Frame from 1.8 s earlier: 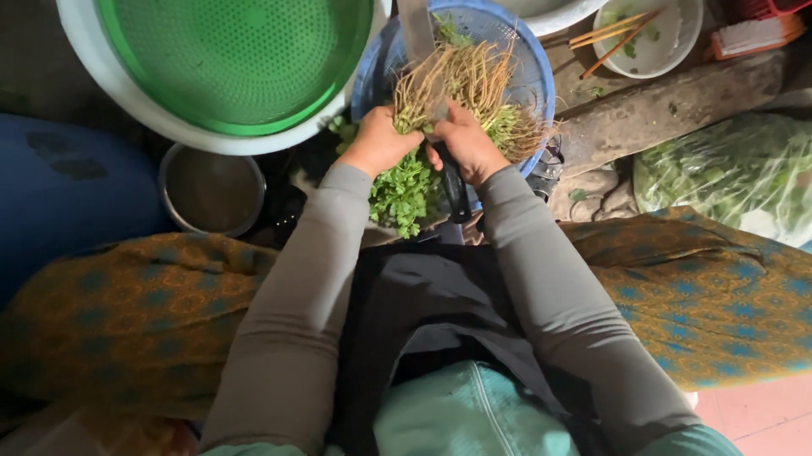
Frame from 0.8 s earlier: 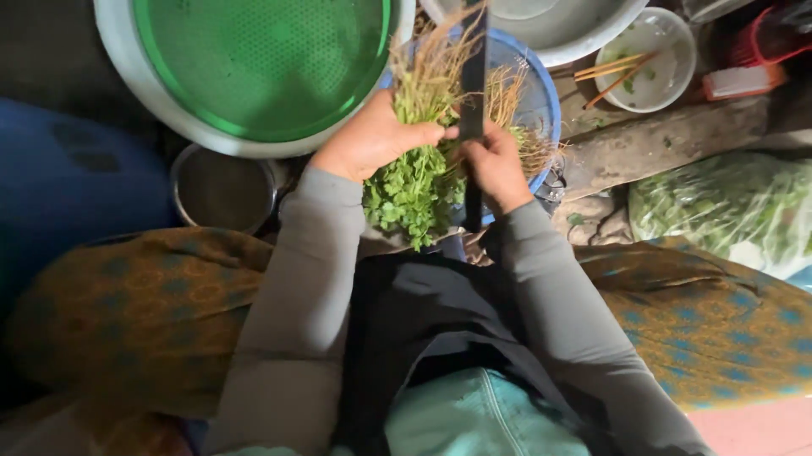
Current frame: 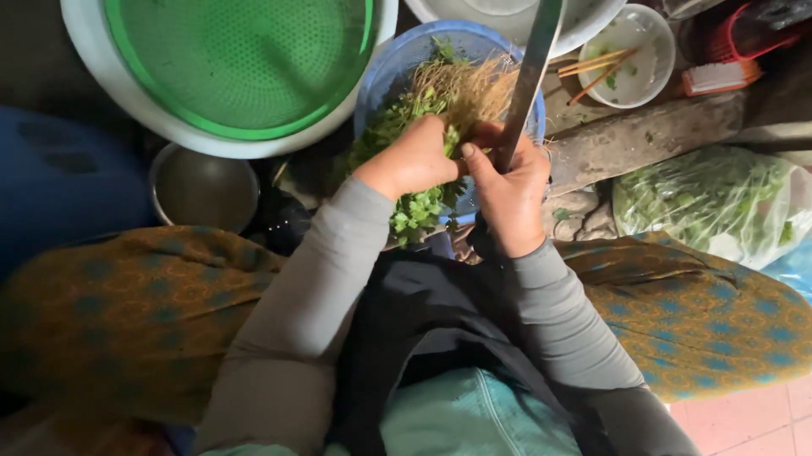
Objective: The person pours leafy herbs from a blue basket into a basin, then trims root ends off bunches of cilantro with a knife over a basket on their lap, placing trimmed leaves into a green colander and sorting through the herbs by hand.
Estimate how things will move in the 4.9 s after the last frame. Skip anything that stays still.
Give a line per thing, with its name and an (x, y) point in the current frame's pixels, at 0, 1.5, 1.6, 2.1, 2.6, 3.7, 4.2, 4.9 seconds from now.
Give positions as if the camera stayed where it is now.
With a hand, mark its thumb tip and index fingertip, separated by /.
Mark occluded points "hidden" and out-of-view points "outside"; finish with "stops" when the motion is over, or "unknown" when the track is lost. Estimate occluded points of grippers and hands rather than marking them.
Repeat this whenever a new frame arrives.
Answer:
large kitchen knife with black handle: (521, 104) (628, 110) (635, 118) (648, 134) (549, 133) (478, 141) (475, 147) (484, 159)
bunch of cilantro: (438, 149) (464, 140) (466, 143) (466, 146) (440, 141) (446, 152) (442, 156) (457, 162)
left hand: (464, 164)/(458, 132) (491, 141)/(498, 112) (490, 141)/(497, 110) (498, 157)/(498, 133) (462, 137)/(465, 111) (471, 161)/(480, 147) stops
right hand: (469, 147)/(477, 130) (514, 131)/(533, 120) (522, 131)/(541, 121) (534, 127)/(549, 119) (549, 171)/(519, 140) (476, 198)/(493, 147) (477, 210)/(497, 145) (478, 187)/(495, 154)

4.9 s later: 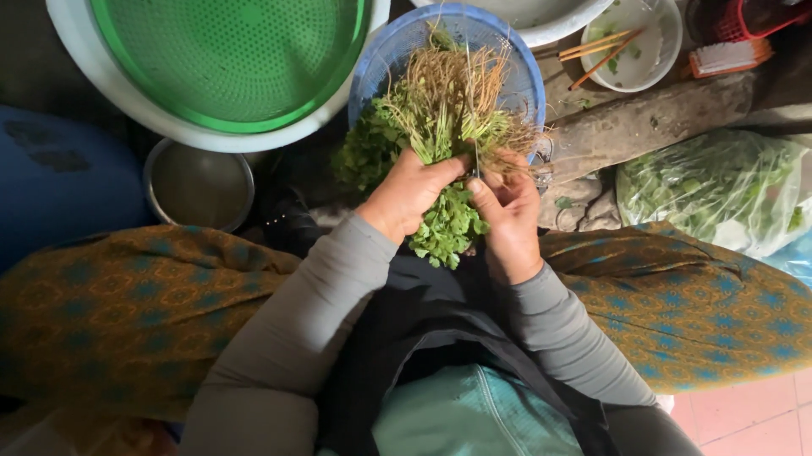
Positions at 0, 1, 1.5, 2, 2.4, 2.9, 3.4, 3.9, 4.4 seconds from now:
large kitchen knife with black handle: (477, 155) (464, 148) (442, 150) (447, 148) (448, 143) (452, 129) (489, 133) (439, 152) (439, 147)
bunch of cilantro: (449, 158) (410, 148) (419, 157) (424, 154) (428, 159) (436, 171) (425, 159) (414, 178) (416, 177)
left hand: (466, 160)/(475, 144) (426, 156)/(429, 135) (440, 181)/(449, 154) (451, 160)/(461, 139) (460, 158)/(472, 142) (464, 142)/(472, 130) (450, 155)/(459, 136) (441, 167)/(448, 149) (439, 171)/(448, 151)
right hand: (471, 184)/(488, 149) (463, 182)/(488, 137) (454, 201)/(453, 138) (462, 206)/(462, 148) (462, 197)/(469, 143) (455, 181)/(477, 130) (484, 158)/(501, 113) (451, 198)/(462, 127) (450, 200)/(453, 141)

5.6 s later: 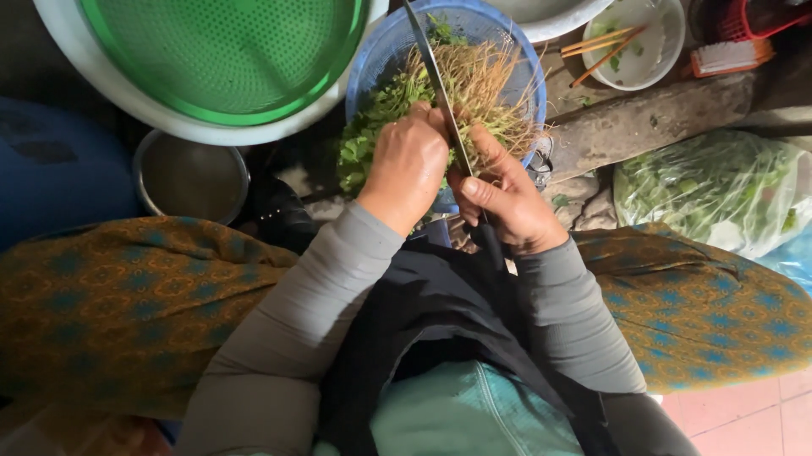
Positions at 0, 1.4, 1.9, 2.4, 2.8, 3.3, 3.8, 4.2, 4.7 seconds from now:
large kitchen knife with black handle: (455, 137) (433, 136) (431, 131) (438, 139) (444, 138) (459, 142) (450, 145) (446, 124) (455, 120)
left hand: (435, 136)/(438, 132) (442, 132)/(439, 125) (442, 141)/(448, 132) (410, 128)/(412, 126) (420, 130)/(423, 129) (407, 131)/(410, 108) (423, 164)/(439, 136) (430, 147)/(429, 154) (438, 147)/(440, 150)
right hand: (466, 183)/(459, 126) (435, 190)/(456, 129) (438, 181)/(455, 125) (459, 181)/(463, 138) (449, 180)/(440, 127) (468, 187)/(473, 121) (460, 183)/(460, 140) (446, 157)/(452, 144) (455, 144)/(456, 136)

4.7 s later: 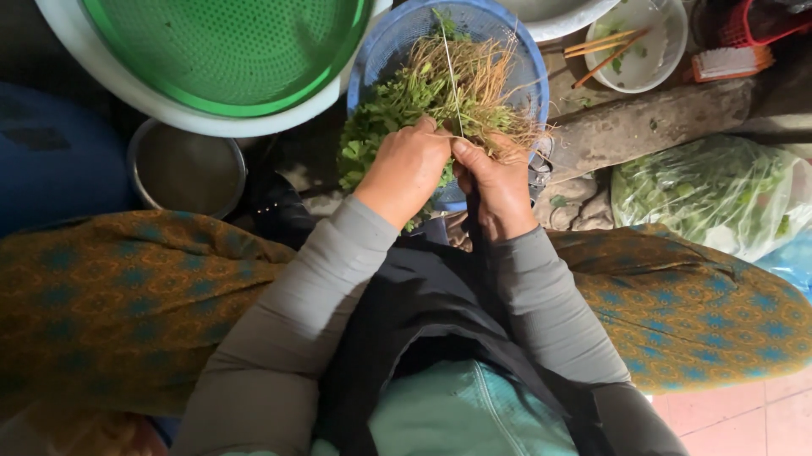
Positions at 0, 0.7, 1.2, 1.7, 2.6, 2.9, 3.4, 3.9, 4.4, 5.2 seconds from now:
large kitchen knife with black handle: (458, 120) (447, 145) (463, 126) (468, 127) (452, 139) (469, 141) (433, 155) (476, 115) (442, 142) (433, 149)
bunch of cilantro: (431, 146) (413, 165) (426, 158) (415, 167) (419, 166) (412, 171) (403, 183) (408, 172) (404, 178) (403, 172)
left hand: (441, 147)/(443, 150) (439, 163)/(444, 148) (439, 157)/(437, 142) (430, 164)/(421, 149) (430, 144)/(429, 149) (453, 173)/(457, 163) (436, 156)/(438, 141) (443, 165)/(446, 158) (437, 160)/(442, 139) (430, 152)/(435, 139)
right hand: (458, 144)/(458, 136) (462, 190)/(456, 143) (460, 157)/(468, 138) (483, 153)/(468, 159) (451, 151)/(451, 121) (474, 143)/(474, 116) (445, 201)/(457, 121) (473, 148)/(486, 102) (446, 181)/(450, 124) (440, 200)/(442, 134)

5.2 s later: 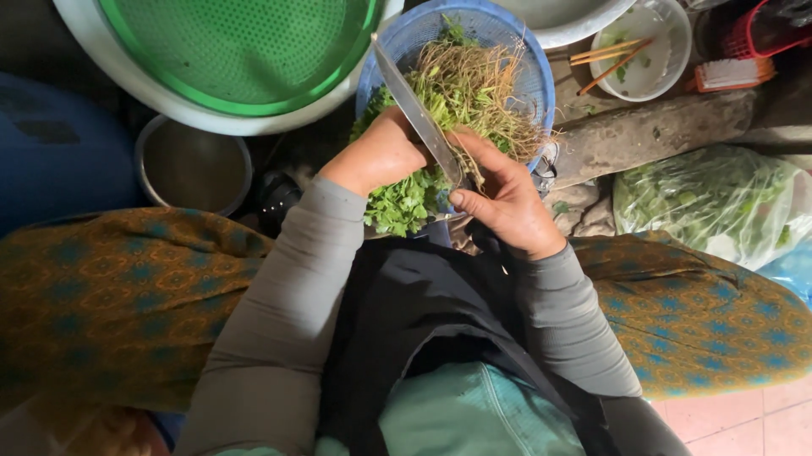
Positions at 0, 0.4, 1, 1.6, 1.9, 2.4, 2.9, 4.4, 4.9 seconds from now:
large kitchen knife with black handle: (440, 149) (424, 158) (423, 155) (479, 112) (459, 101) (452, 171) stops
bunch of cilantro: (409, 171) (410, 165) (411, 172) (413, 165) (399, 149) (431, 131) (454, 129) (480, 114) (481, 118)
left hand: (437, 152)/(442, 139) (432, 142)/(428, 124) (437, 143)/(429, 130) (432, 152)/(446, 125) (419, 138)/(424, 104) (445, 113)/(455, 87) (428, 84)/(427, 57) (398, 70)/(405, 52) (479, 176)/(489, 94)
right hand: (448, 200)/(450, 135) (445, 204)/(446, 142) (439, 208)/(443, 133) (466, 158)/(495, 99) (462, 136)/(480, 90) (436, 160)/(477, 91) (484, 153)/(479, 121) (486, 145)/(479, 111) (468, 152)/(470, 117)

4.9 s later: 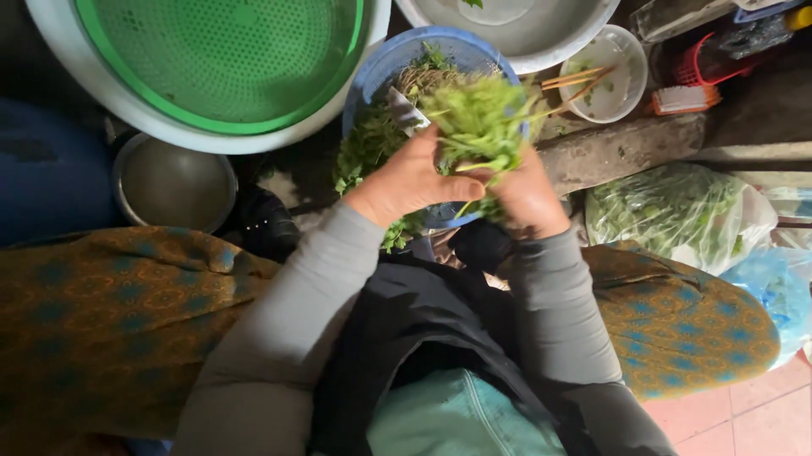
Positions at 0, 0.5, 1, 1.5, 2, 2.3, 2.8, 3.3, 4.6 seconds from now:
bunch of cilantro: (477, 133) (427, 134) (436, 146) (433, 138) (427, 129) (401, 123) (365, 91) (449, 115) (458, 120)
left hand: (478, 187)/(485, 111) (453, 136)/(458, 122) (459, 170)/(472, 133) (448, 166)/(464, 115) (432, 144)/(442, 93) (405, 122)/(423, 80) (375, 84)/(377, 56) (427, 115)/(439, 80) (480, 144)/(476, 101)
right hand: (463, 164)/(464, 131) (472, 172)/(485, 139) (508, 135)/(514, 128) (534, 127)/(544, 133) (542, 125)/(553, 136) (577, 120)/(582, 131) (517, 134)/(524, 116) (481, 122)/(482, 101) (482, 123)/(474, 92)

